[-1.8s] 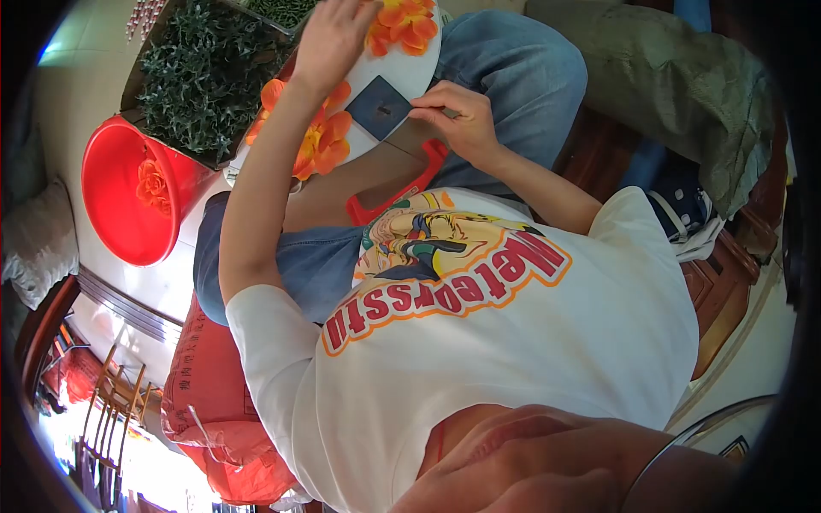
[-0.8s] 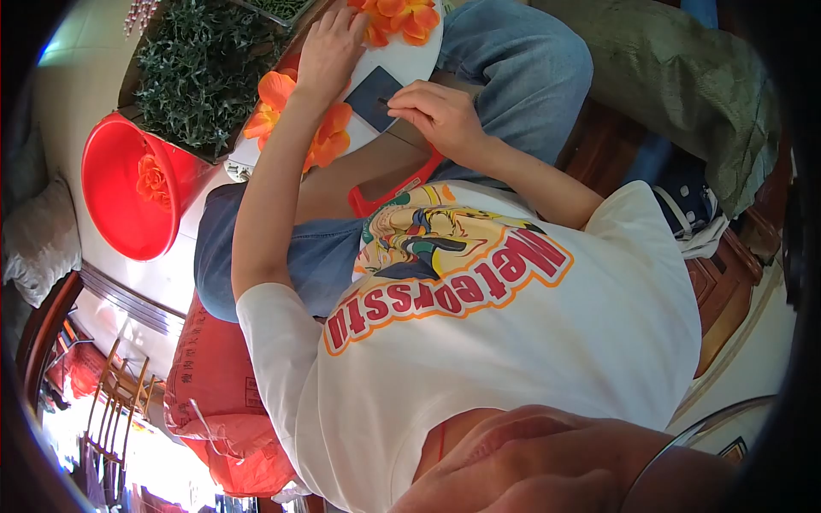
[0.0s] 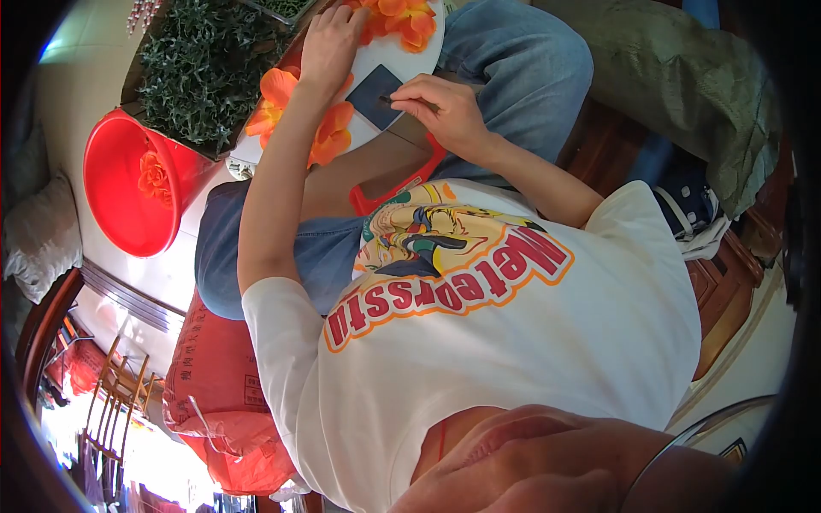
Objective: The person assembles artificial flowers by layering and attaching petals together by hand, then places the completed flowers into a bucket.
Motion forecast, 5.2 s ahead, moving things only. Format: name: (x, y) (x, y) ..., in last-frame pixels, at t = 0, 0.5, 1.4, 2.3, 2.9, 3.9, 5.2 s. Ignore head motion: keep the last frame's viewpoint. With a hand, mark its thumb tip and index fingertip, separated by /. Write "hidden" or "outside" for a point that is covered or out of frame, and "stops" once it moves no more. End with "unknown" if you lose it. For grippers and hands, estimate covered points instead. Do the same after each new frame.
small orange-yellow petal layer: (371, 21) (363, 18) (320, 35) (355, 60) (388, 79) (396, 110) (387, 105)
left hand: (355, 26)/(366, 11) (342, 12)/outside (314, 26)/(315, 26) (340, 54)/(346, 48) (372, 87)/(368, 68) (382, 122)/(381, 107) (377, 106)/(381, 101)
right hand: (399, 107)/(399, 96) (399, 107)/(397, 96) (392, 109)/(395, 102) (393, 93)/(397, 64) (403, 81)/(400, 74) (411, 107)/(407, 103) (398, 95)/(393, 96)

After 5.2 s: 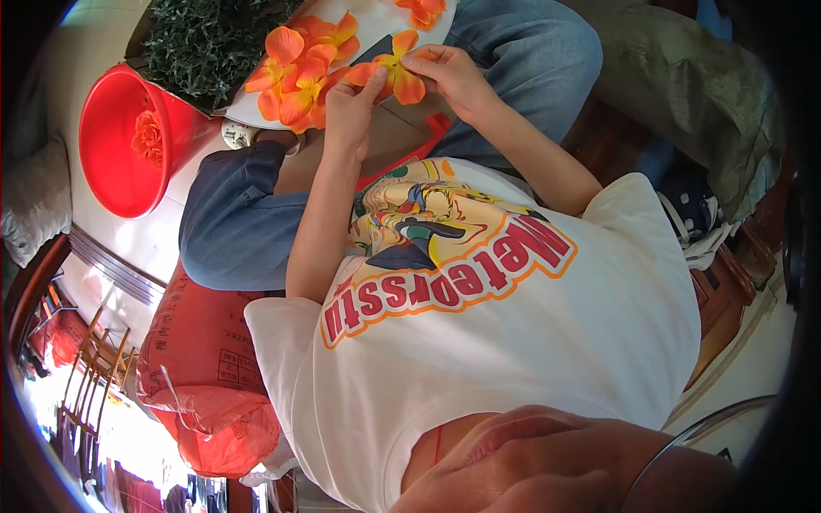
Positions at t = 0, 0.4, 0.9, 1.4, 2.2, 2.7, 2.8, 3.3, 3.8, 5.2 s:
small orange-yellow petal layer: (393, 67) (395, 63) (376, 69) (379, 70) (395, 58) (378, 76) (376, 70) stops
left hand: (381, 68)/(386, 66) (370, 72)/(361, 63) outside outside (410, 82)/(402, 64) (282, 88)/(269, 79) (277, 85)/(266, 77) (284, 84)/(275, 76) (288, 75)/(266, 66) (296, 114)/(267, 112)
right hand: (404, 60)/(399, 61) (411, 54)/(417, 34) (397, 70)/(400, 63) (398, 75)/(398, 61) (414, 72)/(407, 56) (392, 78)/(392, 63) (393, 74)/(394, 61) (391, 73)/(393, 63) (389, 80)/(389, 54) (365, 20)/(357, 15)

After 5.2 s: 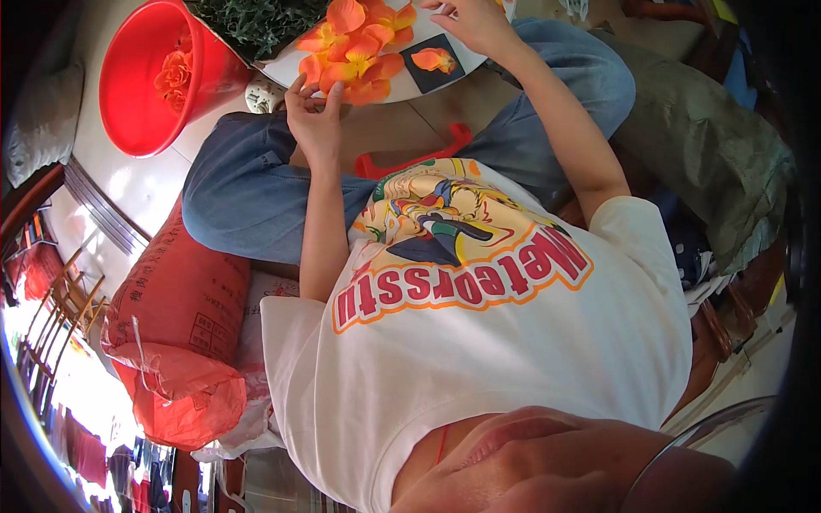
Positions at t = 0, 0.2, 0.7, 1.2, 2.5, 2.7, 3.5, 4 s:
medium orange-yellow petal layer: (394, 23) (394, 23) (402, 11) (424, 52) (449, 61) (448, 60) (445, 62) (426, 61)
left hand: (340, 85)/(309, 76) (335, 86)/(312, 76) (332, 84)/(312, 75) (383, 64)/(408, 60) (428, 63)/(432, 61) (424, 60)/(427, 57) (419, 53)/(416, 55) (401, 56)/(400, 54)
right hand: (432, 13)/(425, 7) (413, 13)/(398, 1) (420, 11)/(419, 7) (458, 78)/(446, 74) (464, 58)/(453, 53) (459, 55)/(452, 53) (465, 52)/(472, 44) (446, 67)/(449, 58)

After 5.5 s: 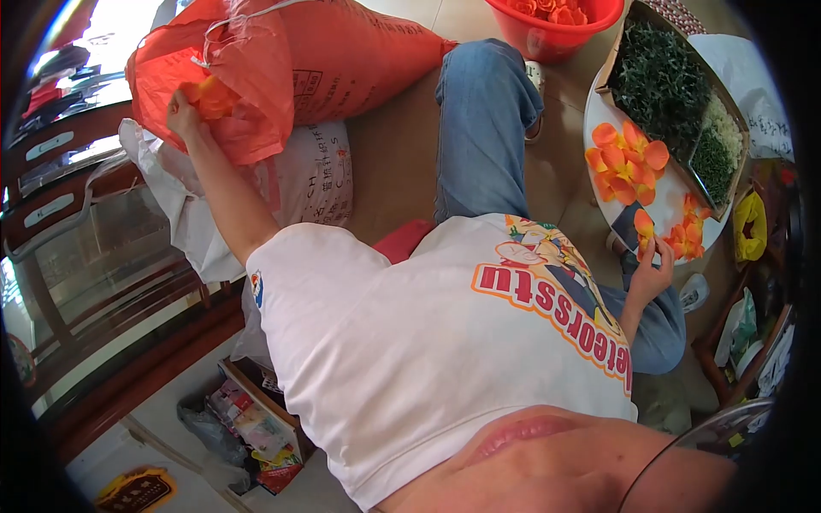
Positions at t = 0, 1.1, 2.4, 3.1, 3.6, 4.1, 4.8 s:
large orange-yellow petal layer: (212, 97) (656, 187) (640, 258) (644, 265) (639, 276) (632, 282) (633, 261)
large orange-yellow petal layer: hidden hidden (645, 147) (591, 257) (602, 256) (593, 260) (596, 260)
left hand: (179, 89)/(182, 89) (657, 140)/(660, 154) (635, 120)/(639, 123) (630, 260)/(628, 259) (648, 239)/(636, 260) (640, 264)/(640, 263) (630, 261)/(635, 252)
right hand: (654, 240)/(656, 238) (634, 208)/(660, 182) (640, 264)/(640, 256) (654, 277)/(644, 271) (636, 289)/(645, 284) (625, 295)/(636, 291) (652, 285)/(645, 266)

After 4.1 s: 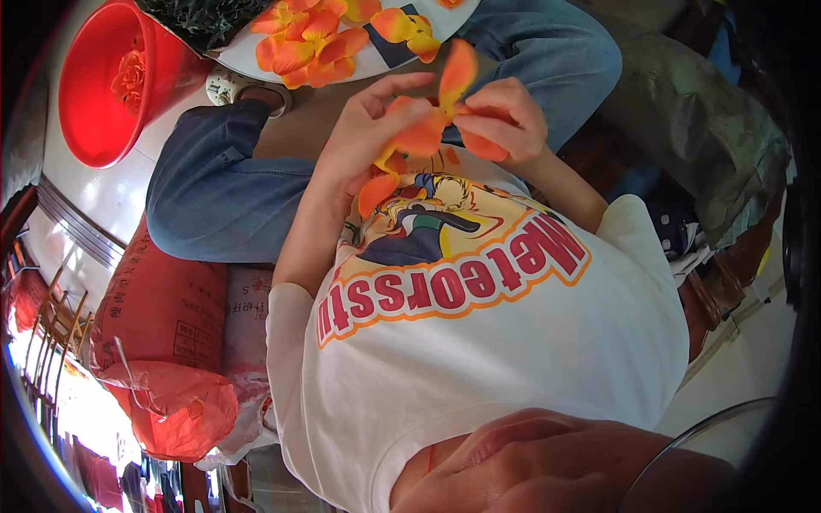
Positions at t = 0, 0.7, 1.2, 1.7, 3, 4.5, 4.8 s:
large orange-yellow petal layer: (445, 115) (413, 106) (419, 104) (417, 38) (408, 31) stops
large orange-yellow petal layer: (382, 177) (383, 175) (379, 173) (383, 115) (379, 121) (452, 86) (505, 12)
large orange-yellow petal layer: hidden hidden hidden hidden hidden (382, 126) (152, 254)
left hand: (420, 97)/(429, 82) (411, 112)/(403, 95) (408, 117)/(410, 107) (396, 47)/(391, 47) (373, 106)/(364, 67) (395, 116)/(384, 111) (131, 292)/(136, 298)
right hand: (462, 129)/(459, 118) (469, 78)/(441, 69) (434, 120)/(418, 99) (428, 34)/(423, 33) (401, 138)/(400, 77) (465, 55)/(450, 57) (533, 8)/(508, 9)

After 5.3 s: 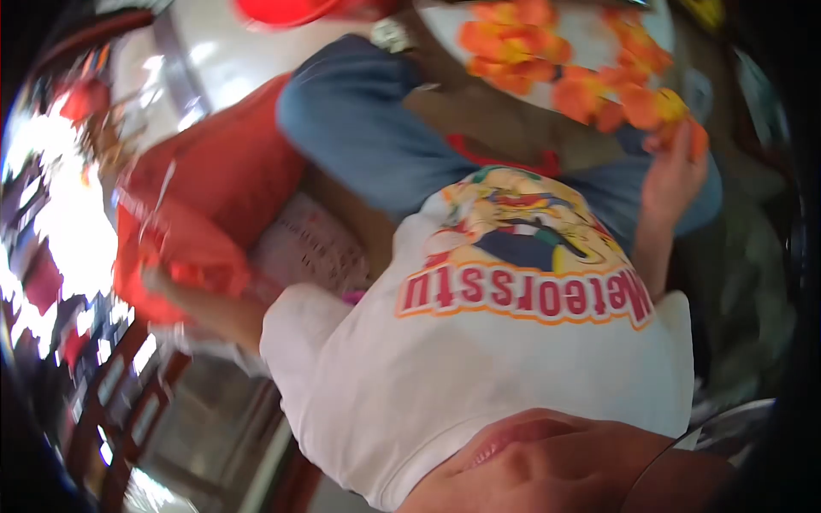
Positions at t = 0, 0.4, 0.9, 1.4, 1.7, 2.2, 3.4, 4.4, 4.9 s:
large orange-yellow petal layer: (665, 113) (634, 118) (597, 129) (603, 134) (604, 131) (599, 118) (598, 110) (602, 110) (599, 103)
left hand: (139, 256)/(141, 261) (568, 119)/(571, 107) (592, 116)/(595, 112) (582, 125)/(604, 115) (590, 119)/(596, 111) (593, 97)/(589, 95) (596, 131)/(594, 127) (576, 105)/(543, 56) (578, 81)/(573, 76)
right hand: (685, 121)/(674, 108) (629, 141)/(636, 124) (619, 157)/(637, 113) (651, 139)/(620, 111) (630, 139)/(620, 116) (621, 129)/(611, 109) (603, 91)/(602, 69) (608, 89)/(593, 71) (613, 89)/(607, 64)

